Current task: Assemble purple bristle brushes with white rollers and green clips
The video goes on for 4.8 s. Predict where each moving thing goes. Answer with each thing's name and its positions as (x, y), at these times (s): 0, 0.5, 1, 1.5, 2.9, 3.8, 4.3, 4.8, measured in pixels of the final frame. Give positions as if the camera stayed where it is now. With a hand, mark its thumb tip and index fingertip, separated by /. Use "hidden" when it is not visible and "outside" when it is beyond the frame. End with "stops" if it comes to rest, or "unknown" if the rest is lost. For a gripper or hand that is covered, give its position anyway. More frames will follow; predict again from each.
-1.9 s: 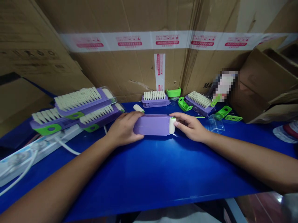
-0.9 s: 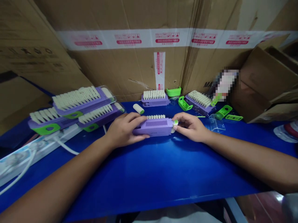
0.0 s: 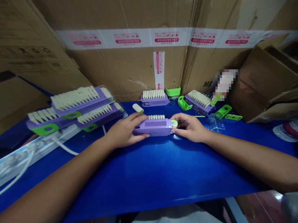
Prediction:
purple bristle brush: (153, 126) (153, 126) (155, 123) (156, 121) (156, 120) (156, 120) (156, 119) (155, 121)
white roller with green end: (174, 125) (175, 125) (180, 130) (190, 146) hidden (197, 158) stops
green plastic clip: (184, 103) (184, 103) (184, 103) (184, 103) (184, 103) (182, 96) (192, 93) (194, 101)
left hand: (147, 134)/(148, 118) (147, 134)/(148, 118) (148, 132)/(146, 116) (147, 132)/(148, 113) (130, 126)/(138, 114) (131, 114)/(134, 114) (141, 112)/(140, 114) (141, 135)/(147, 114)
right hand: (170, 133)/(169, 123) (172, 133)/(172, 124) (174, 131)/(174, 122) (177, 128)/(175, 118) (176, 112)/(181, 104) (178, 113)/(185, 91) (180, 100)/(185, 100) (185, 105)/(187, 100)

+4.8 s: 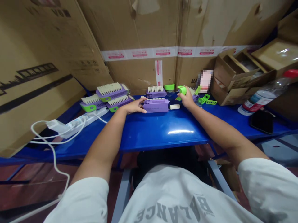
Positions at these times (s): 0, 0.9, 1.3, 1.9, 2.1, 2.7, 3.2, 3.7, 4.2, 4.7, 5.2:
purple bristle brush: (156, 105) (151, 100) (149, 98) (154, 103) (155, 104) (150, 106) (154, 105) (157, 104) stops
white roller with green end: (175, 107) (174, 106) (171, 96) stops
green plastic clip: (182, 91) (179, 95) (176, 97) (175, 98) (174, 98) (173, 100) (172, 101) (172, 102) stops
left hand: (146, 113)/(150, 101) (146, 105)/(144, 94) (150, 102)/(147, 88) (156, 115)/(155, 95) (154, 115)/(155, 98) (148, 113)/(148, 98) (152, 112)/(151, 100) (155, 112)/(154, 99) stops
right hand: (176, 94)/(177, 91) (175, 103)/(176, 101) (171, 99)/(172, 93) (168, 107)/(170, 96) (169, 108)/(170, 96) (168, 108)/(168, 97) (167, 110)/(167, 99) (167, 111)/(166, 99) stops

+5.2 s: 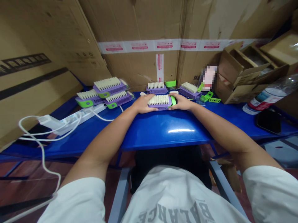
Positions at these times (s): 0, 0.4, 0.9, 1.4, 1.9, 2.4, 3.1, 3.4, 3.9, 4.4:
right hand: (168, 111)/(166, 97) (168, 111)/(165, 97) (168, 112)/(166, 97) (166, 113)/(165, 98) (166, 113)/(165, 99) (166, 112)/(164, 100) stops

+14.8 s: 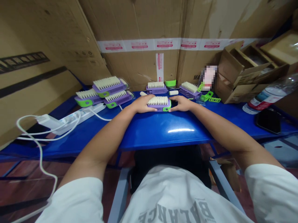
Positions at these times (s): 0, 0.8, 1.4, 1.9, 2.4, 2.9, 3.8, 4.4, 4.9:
purple bristle brush: (158, 103) (158, 103) (158, 103) (158, 103) (158, 102) (158, 103) (156, 100) (158, 110) (163, 112)
left hand: (156, 111)/(156, 99) (156, 111)/(156, 98) (156, 111)/(156, 99) (156, 111)/(156, 99) (156, 111)/(155, 99) (151, 113)/(153, 94) (149, 109)/(150, 92) (149, 92)/(153, 99) (155, 112)/(165, 103)
right hand: (168, 112)/(164, 102) (168, 112)/(165, 101) (168, 112)/(164, 101) (168, 112)/(164, 101) (168, 112)/(164, 102) (169, 112)/(165, 100) (180, 101)/(176, 94) (183, 101)/(176, 98) (182, 101)/(173, 100)

